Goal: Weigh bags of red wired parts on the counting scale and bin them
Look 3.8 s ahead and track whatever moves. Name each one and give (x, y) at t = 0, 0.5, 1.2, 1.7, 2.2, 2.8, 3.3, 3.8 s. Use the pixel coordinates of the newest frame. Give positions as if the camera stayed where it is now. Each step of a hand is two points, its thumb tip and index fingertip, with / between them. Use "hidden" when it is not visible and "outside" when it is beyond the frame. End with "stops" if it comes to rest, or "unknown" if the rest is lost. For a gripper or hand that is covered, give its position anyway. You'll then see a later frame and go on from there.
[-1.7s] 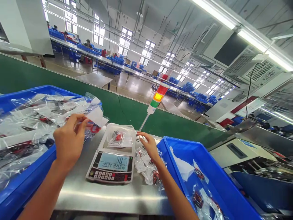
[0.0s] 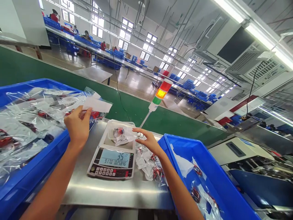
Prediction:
clear bag of red wired parts: (95, 109) (113, 117) (111, 117) hidden hidden hidden hidden hidden
clear bag of red wired parts: (122, 133) (122, 134) (122, 134) (122, 134) (122, 134) (112, 115) hidden hidden
clear bag of red wired parts: hidden hidden hidden hidden (217, 216) (142, 125) (126, 133) (130, 134)
left hand: (90, 109)/(91, 113) (107, 116)/(108, 118) (106, 115)/(106, 118) unknown
right hand: (134, 139)/(132, 131) (138, 150)/(135, 138) (132, 150)/(128, 138) (163, 152)/(160, 144) (214, 200)/(215, 200) (146, 129)/(139, 126) (186, 159)/(181, 154) (201, 214)/(197, 204)

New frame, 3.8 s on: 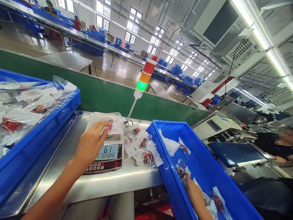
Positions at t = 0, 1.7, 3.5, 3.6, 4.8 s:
clear bag of red wired parts: (182, 172) (113, 127) hidden hidden hidden
clear bag of red wired parts: hidden (200, 196) (110, 125) (110, 125) (105, 117)
clear bag of red wired parts: hidden hidden (197, 189) (196, 189) (133, 118)
left hand: (108, 128)/(111, 126) (105, 130)/(108, 123) (102, 126)/(102, 116) (103, 128)/(104, 118) (109, 117)/(110, 118)
right hand: (185, 184)/(183, 177) (183, 194)/(187, 184) (194, 189)/(194, 182) (195, 189)/(193, 183) (134, 123)/(130, 110)

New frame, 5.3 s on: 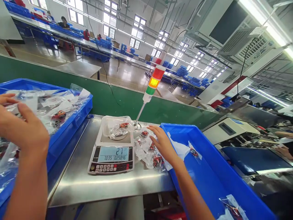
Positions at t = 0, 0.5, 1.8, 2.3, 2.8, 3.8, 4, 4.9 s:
clear bag of red wired parts: (121, 127) (121, 127) (115, 112) hidden hidden hidden hidden hidden
clear bag of red wired parts: hidden outside hidden (153, 126) (117, 130) (117, 130) (117, 130) (109, 119)
clear bag of red wired parts: (194, 152) (194, 152) (194, 152) (194, 152) (194, 152) (194, 152) (196, 152) (154, 120)
right hand: (151, 136)/(146, 128) outside/(211, 219) unknown

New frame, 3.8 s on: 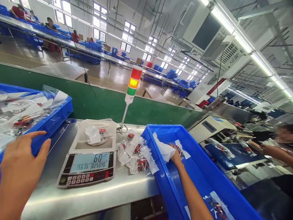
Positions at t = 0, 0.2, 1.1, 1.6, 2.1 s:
clear bag of red wired parts: (97, 134) (97, 134) (88, 124) hidden hidden
clear bag of red wired parts: (179, 150) (181, 152) (130, 122) (97, 131) (97, 131)
left hand: (52, 139)/(48, 134) (66, 138)/(65, 133) (80, 113)/(79, 116) unknown

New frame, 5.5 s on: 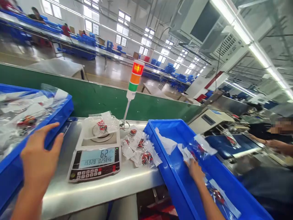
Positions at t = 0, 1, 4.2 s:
clear bag of red wired parts: (187, 155) (181, 149) hidden
left hand: (62, 131)/(60, 122) (108, 128)/(112, 127) (82, 139)/(83, 133)
right hand: (186, 159)/(187, 160) (192, 147)/(192, 151) (180, 156)/(180, 154)

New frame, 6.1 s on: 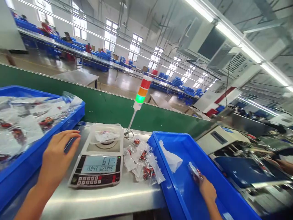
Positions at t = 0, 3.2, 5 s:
clear bag of red wired parts: hidden (200, 172) (108, 136)
left hand: (80, 137)/(81, 137) (91, 131)/(90, 128) (76, 129)/(74, 123)
right hand: (200, 176)/(196, 174) (195, 176)/(196, 172) (194, 182)/(192, 175)

